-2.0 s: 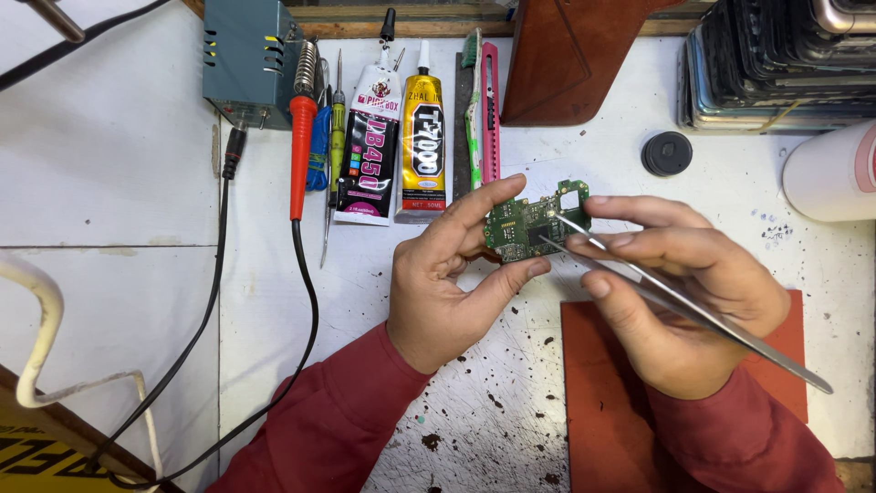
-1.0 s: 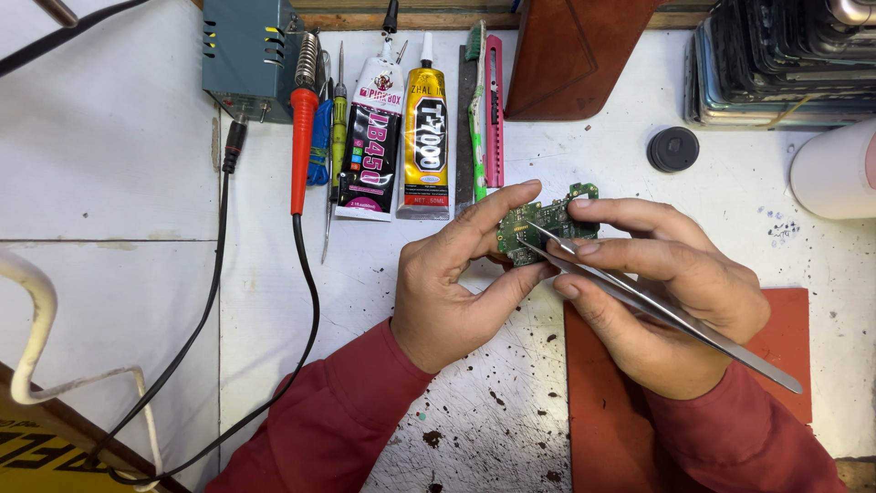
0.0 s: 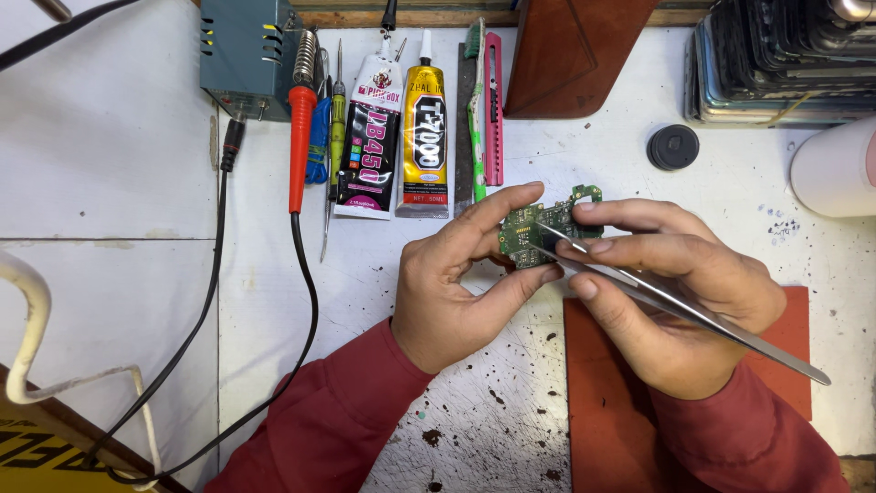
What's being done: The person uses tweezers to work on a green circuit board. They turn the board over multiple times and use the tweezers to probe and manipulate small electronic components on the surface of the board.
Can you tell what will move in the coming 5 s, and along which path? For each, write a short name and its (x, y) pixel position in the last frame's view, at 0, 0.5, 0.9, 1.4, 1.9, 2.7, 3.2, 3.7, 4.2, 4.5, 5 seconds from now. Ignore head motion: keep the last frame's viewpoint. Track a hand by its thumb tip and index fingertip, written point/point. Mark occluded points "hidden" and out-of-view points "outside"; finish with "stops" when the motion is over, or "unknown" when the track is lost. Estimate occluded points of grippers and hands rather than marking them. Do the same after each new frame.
green circuit board: (547, 229) (548, 229) (550, 228) (548, 227) (550, 226) (560, 219) (557, 226) (557, 218) (550, 213) (540, 207) (538, 206)
metal tweezers: (679, 305) (677, 306) (674, 301) (666, 304) (677, 304) (755, 244) (733, 276) (748, 292) (712, 288) (700, 296) (662, 321)
left hand: (553, 272)/(531, 184) (554, 271)/(532, 182) (555, 273)/(534, 185) (555, 272)/(533, 183) (557, 273)/(535, 184) (563, 261)/(545, 175) (561, 268)/(548, 185) (562, 263)/(539, 177) (551, 256)/(529, 171) (546, 251)/(519, 165) (542, 247)/(514, 162)
right hand: (575, 272)/(598, 242) (570, 272)/(594, 242) (571, 271)/(594, 244) (568, 276)/(594, 248) (577, 268)/(598, 244) (654, 224)/(688, 179) (617, 256)/(651, 230) (628, 256)/(663, 243) (602, 267)/(630, 251) (588, 274)/(612, 256) (578, 304)/(574, 295)

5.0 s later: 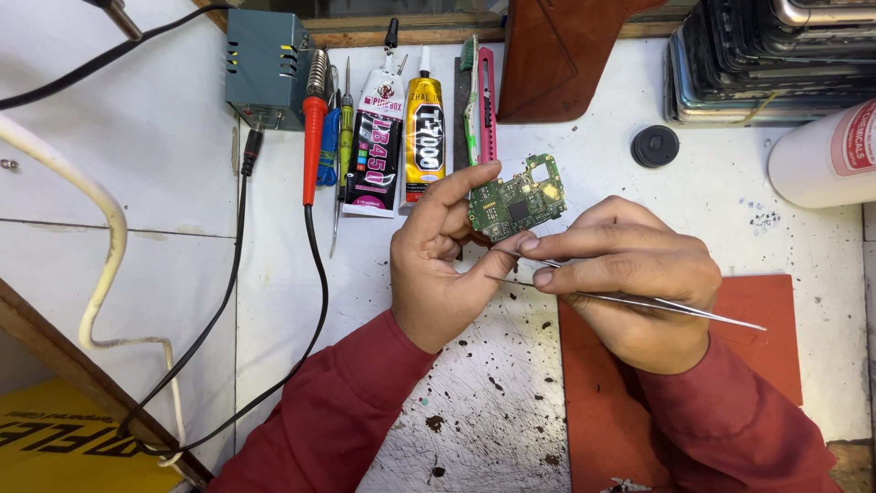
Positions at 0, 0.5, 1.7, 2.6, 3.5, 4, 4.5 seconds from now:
green circuit board: (516, 201) (512, 198) (510, 191) (483, 172) (511, 207) (529, 221) (537, 234)
metal tweezers: (627, 296) (654, 281) (676, 236) (678, 220) (675, 214) (681, 208) (671, 206)
left hand: (522, 239)/(492, 163) (520, 236)/(486, 162) (525, 241)/(530, 224) (512, 228)/(515, 209) (530, 247)/(531, 226) (539, 268)/(542, 244) (544, 296)/(546, 271)
right hand: (554, 287)/(548, 276) (563, 278)/(569, 265) (602, 238)/(599, 229) (612, 221)/(604, 197) (592, 232)/(607, 223) (600, 245)/(611, 235) (596, 269)/(603, 260)

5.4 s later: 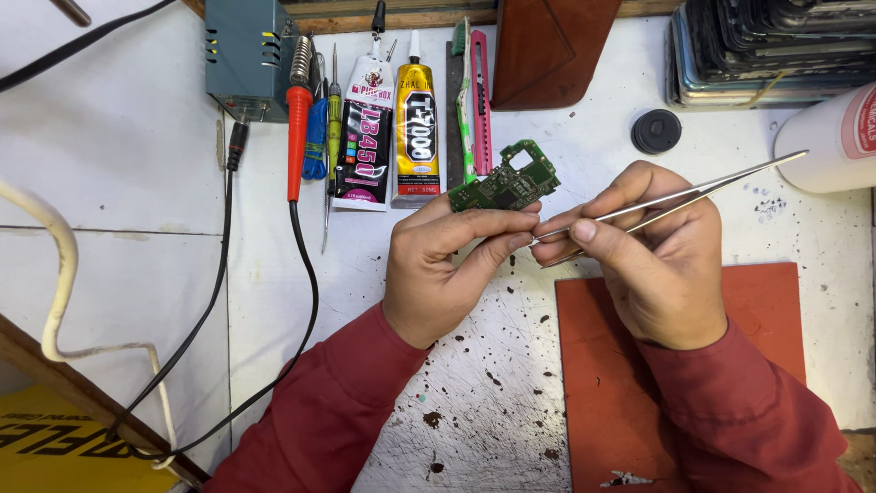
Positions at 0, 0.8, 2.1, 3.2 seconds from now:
green circuit board: (505, 183) (519, 201) (508, 183) (508, 179)
left hand: (522, 238)/(529, 216) (530, 263)/(536, 241) (523, 238)/(530, 214) (532, 253)/(537, 220)

